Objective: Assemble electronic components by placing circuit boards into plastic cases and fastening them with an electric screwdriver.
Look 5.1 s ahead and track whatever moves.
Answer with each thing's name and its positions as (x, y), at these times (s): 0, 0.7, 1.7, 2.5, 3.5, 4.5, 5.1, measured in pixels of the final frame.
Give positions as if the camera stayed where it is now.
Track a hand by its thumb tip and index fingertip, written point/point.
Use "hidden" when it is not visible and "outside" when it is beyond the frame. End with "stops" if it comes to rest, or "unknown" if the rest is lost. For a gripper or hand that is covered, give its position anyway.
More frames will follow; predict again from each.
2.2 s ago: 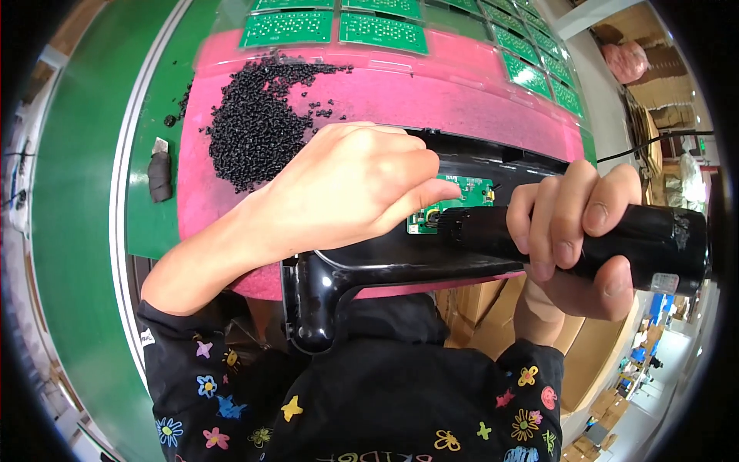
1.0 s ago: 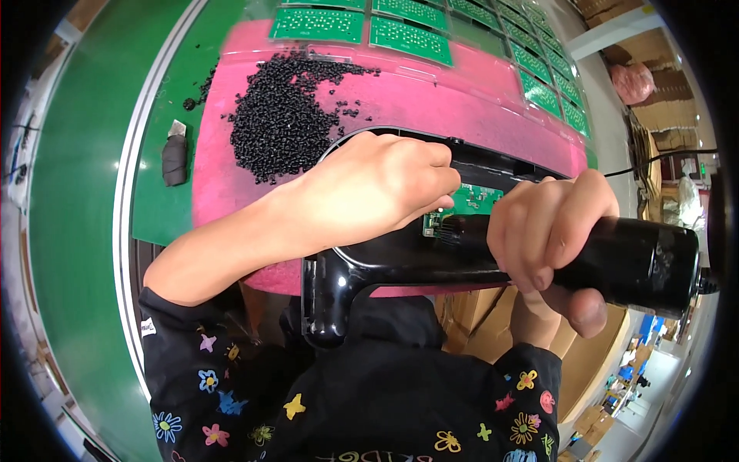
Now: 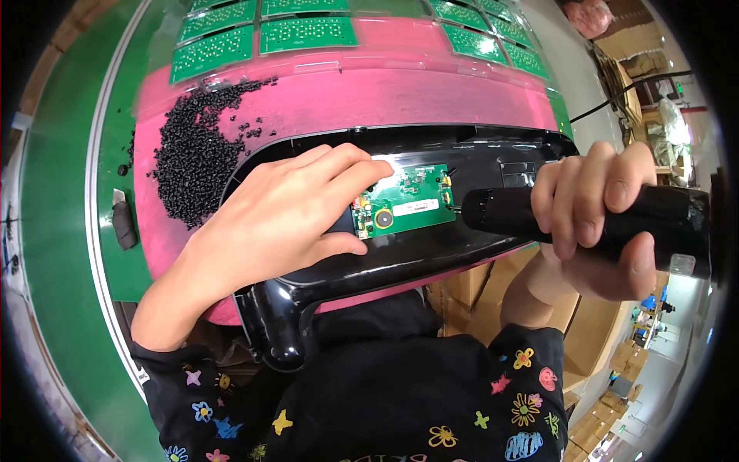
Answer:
black electric screwdriver: (589, 222) (585, 228) (545, 123) (526, 81) stops
black plastic case with green circuit board: (404, 214) (404, 214) (403, 212) (431, 213) (24, 131) (55, 279) (69, 376)
left hand: (354, 247)/(384, 173) (347, 247)/(378, 183) (326, 154)/(333, 122) (303, 189)/(326, 162) (64, 328)/(49, 306) (40, 274)/(32, 271) (102, 265)/(90, 239)
right hand: (644, 276)/(625, 197) (615, 301)/(612, 219) (612, 97)/(595, 87) unknown

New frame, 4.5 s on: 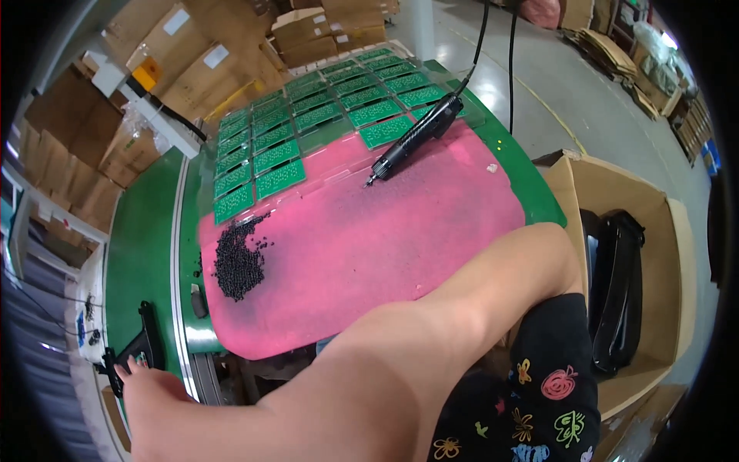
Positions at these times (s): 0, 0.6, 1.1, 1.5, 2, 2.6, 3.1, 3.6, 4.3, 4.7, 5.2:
black plastic case with green circuit board: (141, 346) (142, 393) stops
glossy black plastic case: (621, 289) (621, 289) (607, 282) (619, 244) (389, 259) (338, 263) (336, 249) stops
green circuit board: (294, 121) (294, 121) (294, 121) (294, 121) (294, 121) (268, 158) (277, 188) (310, 229) (337, 271) (341, 259) (343, 259)
left hand: (128, 342)/(119, 340) (180, 324)/(173, 310) (238, 313)/(249, 310) (346, 302)/(357, 288) (346, 263)/(345, 218) (308, 253)/(311, 238) (268, 231)/(242, 183) (290, 258)/(276, 208) (322, 310)/(313, 264) (327, 304)/(314, 259) (326, 304)/(313, 259)
right hand: outside (587, 207)/(592, 185) (615, 288)/(616, 296) (634, 231)/(627, 231) (427, 323)/(427, 323) (283, 177)/(285, 160) (304, 175)/(274, 165) (331, 198)/(312, 181) (399, 283)/(379, 236) (393, 262)/(367, 224) (394, 263)/(367, 225)

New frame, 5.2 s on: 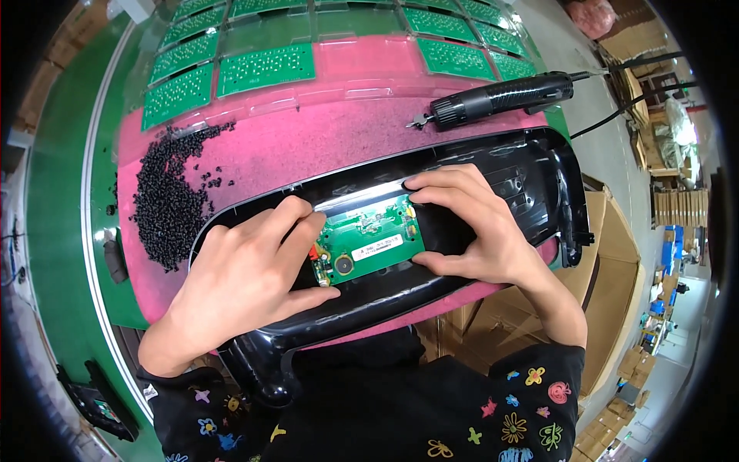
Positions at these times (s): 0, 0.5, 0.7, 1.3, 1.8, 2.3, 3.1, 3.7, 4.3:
black electric screwdriver: (501, 98) (501, 98) (501, 98) (495, 93) (530, 68) (524, 237) (522, 298) (574, 203) (548, 178)
green circuit board: (368, 240) (367, 240) (368, 240) (364, 239) (363, 223) stops
left hand: (319, 294)/(312, 222) (321, 290)/(318, 220) (319, 292)/(315, 223) (325, 276)/(311, 218) (265, 195)/(248, 189) (323, 276)/(329, 257) (326, 256)/(318, 240) (324, 258)/(312, 238) (310, 254)/(316, 237)
right hand: (427, 252)/(417, 195) (429, 252)/(419, 196) (432, 254)/(420, 195) (535, 73)/(536, 58) (572, 24)/outside unknown

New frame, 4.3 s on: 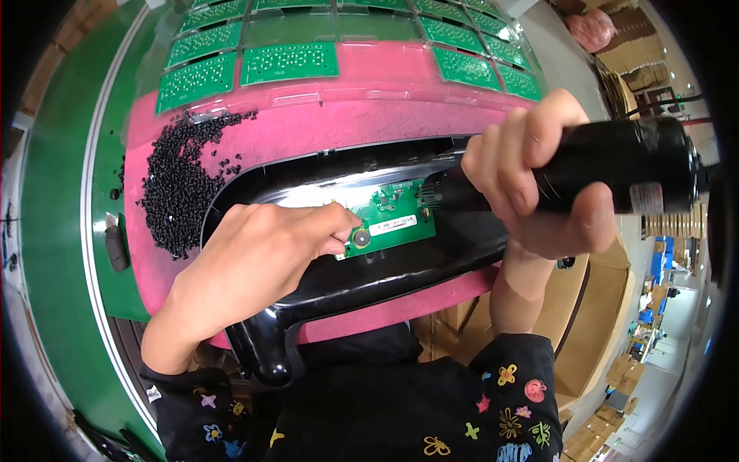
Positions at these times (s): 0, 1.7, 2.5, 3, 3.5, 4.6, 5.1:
black electric screwdriver: (562, 171) (508, 253) (445, 196) (419, 167) (507, 241) (446, 330) (425, 345)
left hand: (328, 245)/(336, 228) (351, 234)/(359, 221) (321, 210)/(314, 204) (331, 216)/(323, 209) (346, 236)/(333, 222) (236, 172)/(234, 156) (232, 141)/(217, 141)
right hand: (624, 210)/(539, 141) (628, 329)/(588, 240) (479, 246)/(403, 140) (451, 245)/(373, 131) (648, 328)/(584, 216) (515, 436)/(438, 290) (481, 445)/(418, 275)

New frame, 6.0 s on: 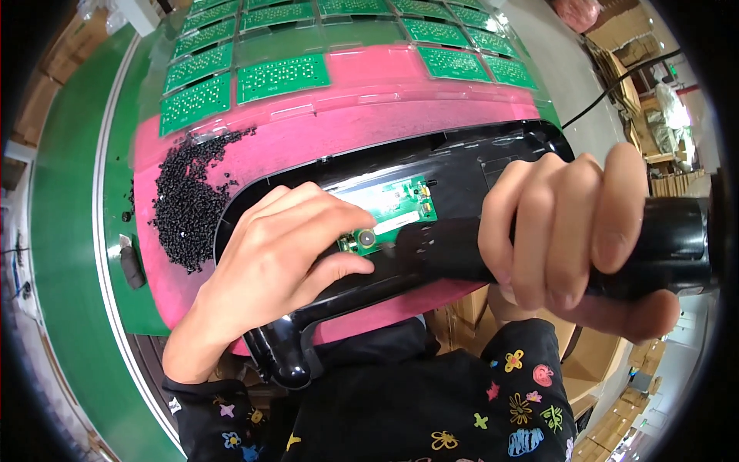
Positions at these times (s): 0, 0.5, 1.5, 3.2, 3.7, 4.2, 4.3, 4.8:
black electric screwdriver: (560, 248) (565, 194) (560, 207) (463, 89) stops
glossy black plastic case: (398, 219) (398, 219) (398, 219) (388, 237) (58, 295) (72, 334) (75, 343) hidden
green circuit board: (388, 214) (388, 214) (388, 214) (373, 242) (53, 293) (74, 346) (78, 350) hidden
left hand: (357, 263)/(356, 232) (329, 259)/(339, 240) (470, 331)/(512, 295) (266, 233)/(247, 224) (88, 376)/(80, 355) (82, 376)/(80, 353) (88, 380)/(87, 365) (87, 282)/(80, 266)
right hand: (660, 337)/(619, 234) (627, 239)/(557, 168) (600, 290)/(532, 189) unknown

